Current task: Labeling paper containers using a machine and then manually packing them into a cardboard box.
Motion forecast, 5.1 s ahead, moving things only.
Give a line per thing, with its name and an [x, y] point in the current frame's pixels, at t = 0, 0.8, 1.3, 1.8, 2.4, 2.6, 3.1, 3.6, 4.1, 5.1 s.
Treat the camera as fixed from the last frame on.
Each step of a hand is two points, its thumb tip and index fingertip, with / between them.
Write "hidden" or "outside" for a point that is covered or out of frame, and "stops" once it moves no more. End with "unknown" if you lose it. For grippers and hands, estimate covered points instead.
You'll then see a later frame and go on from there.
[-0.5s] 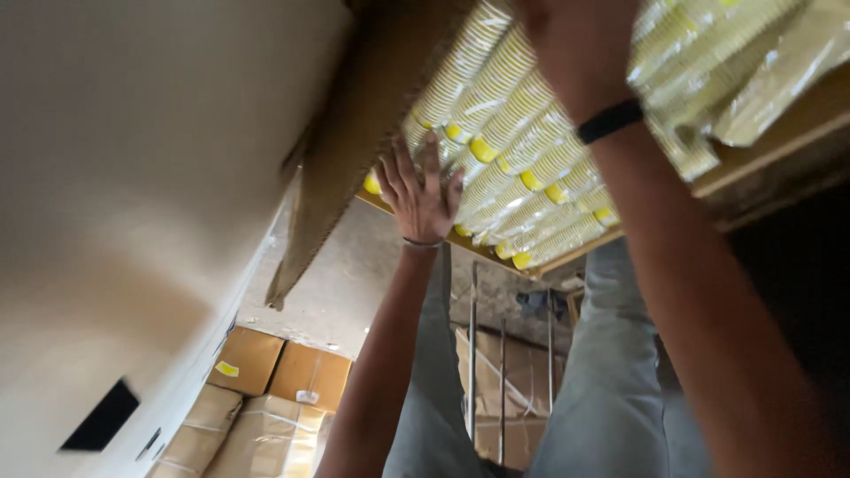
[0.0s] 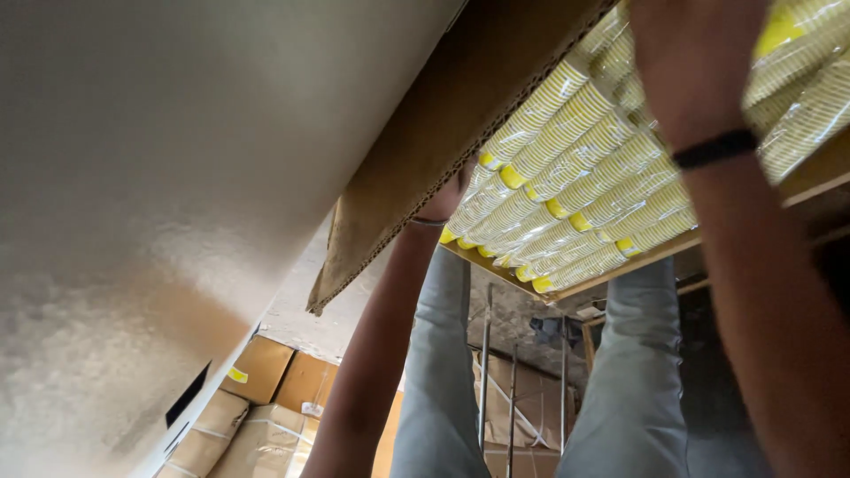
wrapped sleeve of paper cups: hidden hidden [752, 45] [752, 45] [752, 45] [752, 45] [752, 45] [804, 55] [793, 90] outside
wrapped sleeve of paper cups: [810, 122] [810, 122] [810, 122] [810, 122] [810, 122] [810, 122] [812, 108] [830, 134] outside outside
cardboard box flap: [432, 126] [432, 126] [422, 116] [420, 117] outside stops
left hand: [474, 149]/[461, 126] [458, 144]/[435, 119] [463, 158]/[449, 127] [461, 165]/[441, 125] [470, 156]/[445, 114] [520, 88]/[513, 29] [754, 47]/outside [828, 129]/outside [784, 153]/[819, 79] outside
right hand: [635, 18]/[652, 2] [601, 15]/[607, 24] [487, 26]/[491, 11] [483, 16]/[489, 11] [460, 41]/outside [592, 58]/outside [800, 161]/outside [829, 152]/outside outside outside

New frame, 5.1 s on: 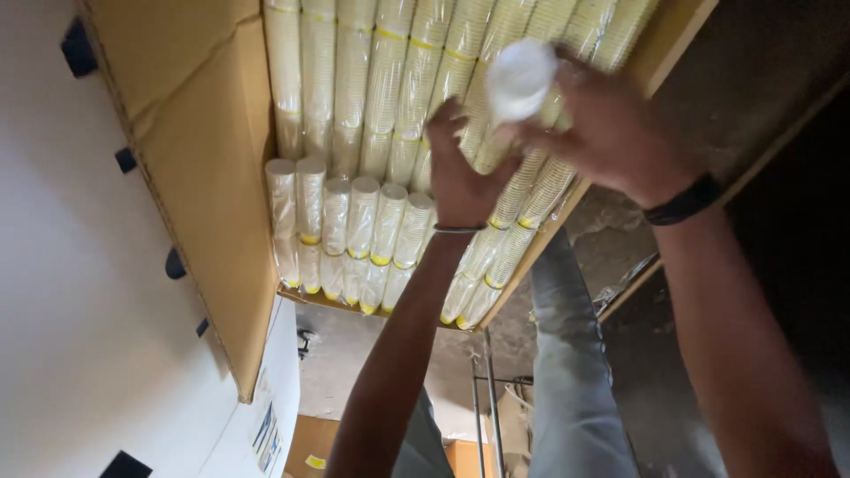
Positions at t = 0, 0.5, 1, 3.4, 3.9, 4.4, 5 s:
wrapped sleeve of paper cups: [483, 113] [378, 130] [381, 87] hidden hidden hidden hidden
left hand: [524, 149]/[467, 105] [389, 157]/[359, 146] [402, 125]/[328, 87] unknown

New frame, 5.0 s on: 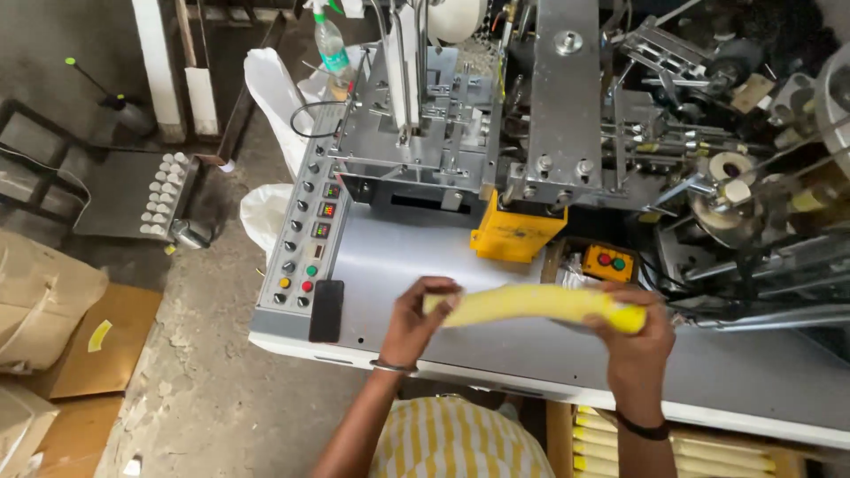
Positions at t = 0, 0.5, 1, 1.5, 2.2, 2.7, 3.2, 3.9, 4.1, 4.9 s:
long stack of yellow paper cups: [538, 304] [544, 309] [464, 316] stops
stack of yellow paper cups: hidden [459, 348] [423, 361] [447, 356] [518, 309] [510, 284] [507, 291] [483, 319] [486, 314] [500, 288]
left hand: [445, 298]/[444, 283] [457, 356]/[460, 342] [428, 367]/[421, 357] [449, 357]/[447, 350] [466, 351]/[468, 357] [453, 355]/[452, 359] [448, 355]/[447, 357] [450, 353]/[449, 357] [453, 354]/[449, 356] [466, 369]/[459, 371]
right hand: [575, 322]/[594, 299] [501, 334]/[513, 311] [454, 328]/[462, 306] [473, 320]/[478, 301] [504, 323]/[520, 303] [503, 289]/[520, 270] [495, 305]/[510, 281] [476, 335]/[486, 302] [497, 323]/[508, 289] [486, 288]/[514, 272]

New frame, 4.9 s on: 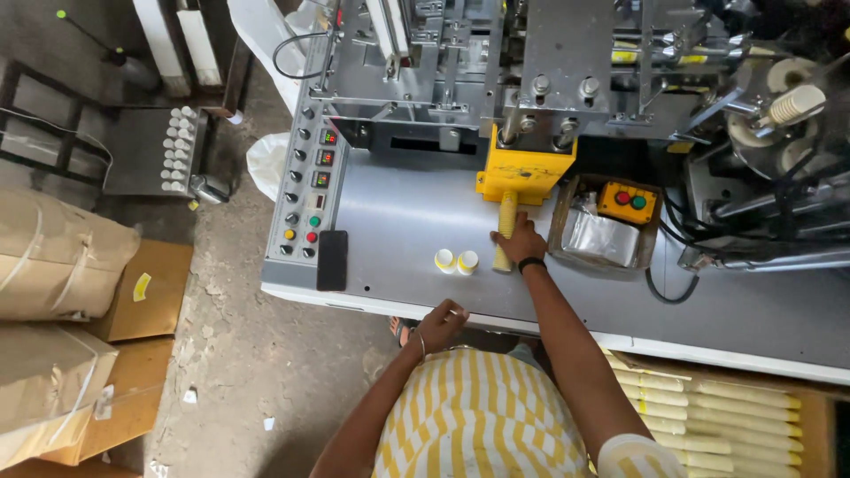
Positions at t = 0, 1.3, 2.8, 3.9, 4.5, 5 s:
stack of yellow paper cups: [505, 231] [490, 263] [490, 263] [490, 263] [490, 263] [494, 270]
clear plastic sleeve bag: hidden [589, 231] [424, 235] [469, 259] [493, 281] [487, 276]
left hand: [466, 314]/[461, 315] [460, 305]/[457, 305] [303, 223]/[317, 233] [460, 259]/[458, 263] [488, 301]/[482, 287] [486, 309]/[491, 285]
right hand: [490, 232]/[522, 213] [587, 226]/[594, 227] [526, 236]/[534, 231] [483, 283]/[483, 289] [515, 291]/[509, 281] [509, 277]/[504, 264]

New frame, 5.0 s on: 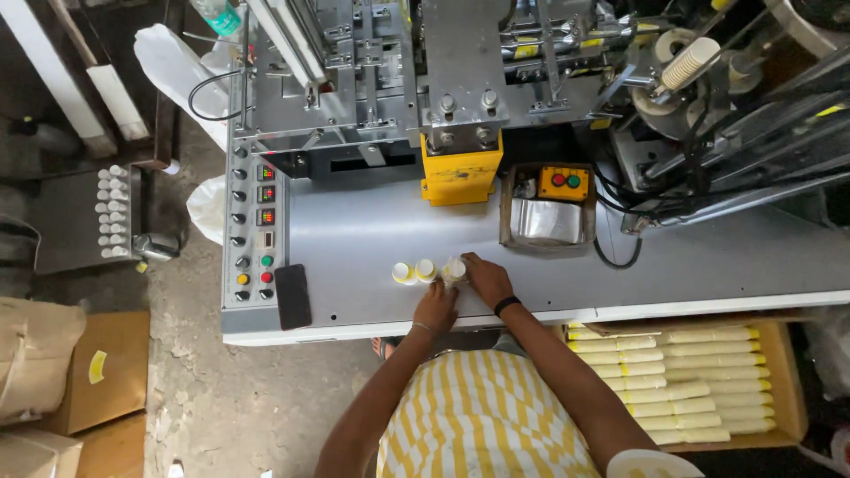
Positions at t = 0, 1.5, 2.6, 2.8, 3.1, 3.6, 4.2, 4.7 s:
long stack of yellow paper cups: [425, 271] [425, 271] [425, 271] [425, 271] [425, 271] [425, 271] [430, 275] [485, 307]
stack of yellow paper cups: [454, 272] [504, 326] [620, 394] [620, 394] [620, 394] hidden hidden hidden
clear plastic sleeve bag: [452, 279] [493, 326] [620, 394] [620, 394] [620, 394] hidden hidden hidden
clear plastic sleeve bag: hidden hidden [480, 291] [461, 274] [437, 256] [439, 319] [425, 282] [479, 308]
left hand: [455, 312]/[455, 287] [498, 322]/[504, 305] [430, 275]/[437, 285] [443, 289]/[439, 290] [437, 284]/[427, 289] [430, 316]/[424, 315] [432, 299]/[430, 293] [437, 323]/[433, 310]
right hand: [470, 276]/[463, 264] [521, 336]/[517, 309] [491, 279]/[498, 269] [467, 281]/[482, 272] [447, 290]/[454, 288] [440, 316]/[459, 315] [442, 271]/[435, 266] [433, 333]/[442, 329]

